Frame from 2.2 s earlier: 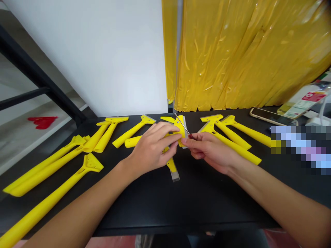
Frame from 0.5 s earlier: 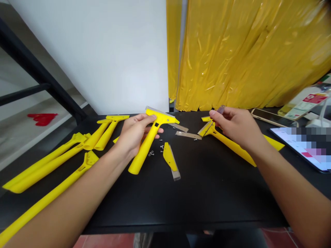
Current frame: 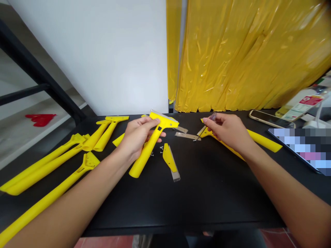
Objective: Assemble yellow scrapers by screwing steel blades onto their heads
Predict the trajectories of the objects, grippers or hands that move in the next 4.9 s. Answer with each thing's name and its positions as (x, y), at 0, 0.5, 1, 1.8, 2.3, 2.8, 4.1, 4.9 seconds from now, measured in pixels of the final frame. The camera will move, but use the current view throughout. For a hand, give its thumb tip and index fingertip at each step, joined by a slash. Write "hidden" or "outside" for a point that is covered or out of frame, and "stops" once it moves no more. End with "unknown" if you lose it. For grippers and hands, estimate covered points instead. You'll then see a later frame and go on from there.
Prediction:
yellow scraper with fitted blade: (150, 145) (160, 159) (162, 164) stops
small red-handled screwdriver: (208, 124) (213, 118) (206, 124) (205, 125) stops
left hand: (163, 122)/(159, 123) (178, 138)/(177, 138) (184, 144)/(184, 144) (184, 144)/(183, 146) (184, 143)/(184, 146) (183, 143)/(185, 146) (185, 142)/(184, 146) (186, 144)/(184, 146)
right hand: (202, 119)/(209, 128) (218, 108)/(214, 114) (208, 117)/(206, 121) (205, 121)/(203, 124) (204, 120)/(201, 123) (204, 119)/(201, 123) (210, 115)/(205, 122) (206, 116)/(204, 124)

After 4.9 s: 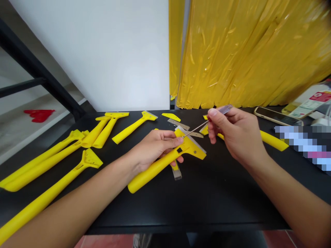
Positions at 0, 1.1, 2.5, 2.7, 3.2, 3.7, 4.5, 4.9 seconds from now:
yellow scraper with fitted blade: (162, 162) (160, 154) (157, 124) stops
small red-handled screwdriver: (208, 121) (211, 133) (197, 127) (196, 127) (193, 128) (198, 128) (194, 130) (193, 130)
left hand: (189, 141)/(187, 144) (182, 134)/(180, 135) (166, 122)/(164, 115) stops
right hand: (211, 111)/(208, 120) (202, 134)/(203, 133) (196, 129)/(199, 131) (195, 128)/(198, 135) (192, 131)/(194, 136) (193, 130)/(197, 131) (195, 127)/(196, 141) (195, 126)/(195, 141)

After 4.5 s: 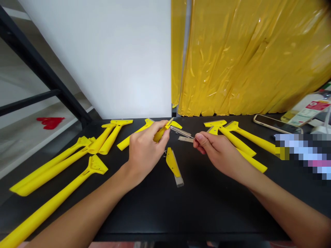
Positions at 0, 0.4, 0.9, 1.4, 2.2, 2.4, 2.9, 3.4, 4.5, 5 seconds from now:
yellow scraper with fitted blade: (161, 133) (161, 133) (160, 133) (160, 133) (158, 133) (160, 133) (160, 133) (158, 150) (162, 153) (161, 147)
small red-handled screwdriver: (194, 138) (194, 138) (191, 138) (193, 137) (192, 136) (194, 136) (197, 135) (200, 135) (202, 136) (199, 136)
left hand: (167, 131)/(168, 124) (167, 130)/(168, 124) (166, 130)/(168, 125) (166, 131)/(169, 125) (166, 129)/(168, 129) (167, 129)/(167, 130) (167, 130)/(166, 130) (174, 131)/(169, 131) (178, 134)/(172, 134) (174, 131)/(169, 131)
right hand: (196, 136)/(197, 148) (196, 135)/(196, 148) (192, 138)/(193, 150) (193, 136)/(195, 146) (194, 138)/(195, 146) (192, 138)/(196, 141) (195, 137)/(200, 136) (197, 138)/(201, 138) (205, 141)/(200, 135) (201, 136)/(204, 142)

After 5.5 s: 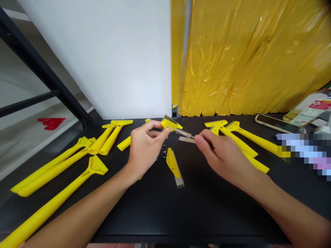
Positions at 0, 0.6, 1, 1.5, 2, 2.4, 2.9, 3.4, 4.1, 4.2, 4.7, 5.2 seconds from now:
yellow scraper with fitted blade: (159, 138) (163, 133) (163, 134) (165, 133) (165, 134) (165, 133) (168, 131) (170, 132) (168, 131) (166, 131) (163, 133) (163, 132)
left hand: (171, 130)/(166, 130) (172, 132)/(167, 128) (172, 132)/(168, 128) (172, 132)/(169, 126) (171, 133)/(173, 121) (170, 131)/(173, 121) (172, 133)/(177, 125) (172, 134)/(175, 130) (169, 132)/(172, 130) (168, 131)/(171, 130) (168, 130)/(165, 131) (169, 130)/(165, 131)
right hand: (194, 140)/(201, 147) (194, 140)/(198, 148) (195, 139)/(196, 148) (194, 137)/(194, 150) (197, 135)/(196, 146) (196, 136)/(197, 148) (197, 133)/(196, 143) (191, 140)/(191, 144) (191, 141)/(193, 141) (191, 141)/(191, 144) (193, 141)/(194, 155) (191, 142)/(195, 150)

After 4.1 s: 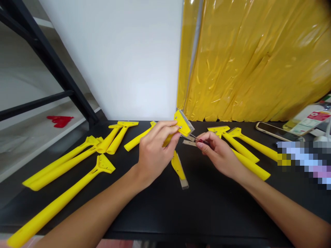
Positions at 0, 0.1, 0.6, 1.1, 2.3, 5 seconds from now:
yellow scraper with fitted blade: (173, 134) (172, 133) (168, 135) (170, 134) (169, 134) (243, 162)
small red-handled screwdriver: (200, 140) (196, 140) (198, 143) (201, 141) (200, 142) (226, 158)
yellow scraper handle without blade: (70, 192) (70, 192) (70, 192) (70, 192) (70, 192) (97, 175)
left hand: (178, 134)/(181, 132) (177, 133)/(180, 132) (176, 132)/(174, 133) (176, 132)/(173, 133) (176, 132)/(173, 134) (110, 172)/(101, 168)
right hand: (197, 143)/(198, 144) (197, 143)/(197, 146) (200, 143)/(200, 156) (197, 144)/(200, 152) (197, 144)/(199, 156) (225, 157)/(225, 156)

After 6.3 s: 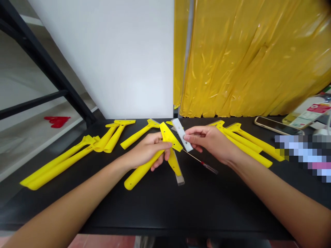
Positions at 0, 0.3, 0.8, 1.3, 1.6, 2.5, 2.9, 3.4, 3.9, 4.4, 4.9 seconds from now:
yellow scraper handle without blade: (151, 161) (152, 164) (150, 167) (150, 168) (152, 168) (149, 168) (148, 168) (148, 170) (147, 170) (146, 171) (145, 172)
flat steel blade: (182, 134) (178, 139) (178, 145) (178, 146) (183, 144) (172, 141) (180, 133) (179, 133) (173, 143) (173, 146) (174, 146)
left hand: (175, 143)/(170, 146) (177, 145)/(175, 150) (173, 136)/(173, 158) (181, 153)/(178, 155) (181, 146)/(175, 156) (177, 142)/(170, 159) (174, 137)/(169, 156) (182, 150)/(173, 157) (179, 146)/(170, 156) (179, 147)/(170, 157) (179, 147)/(168, 160)
right hand: (183, 137)/(184, 139) (179, 143)/(180, 142) (188, 145)/(179, 145) (183, 141)/(185, 122) (190, 136)/(189, 130) (177, 151)/(181, 148) (183, 143)/(185, 141) (182, 144)/(187, 142) (178, 153)/(182, 153) (175, 155)/(183, 157) (175, 155)/(181, 155)

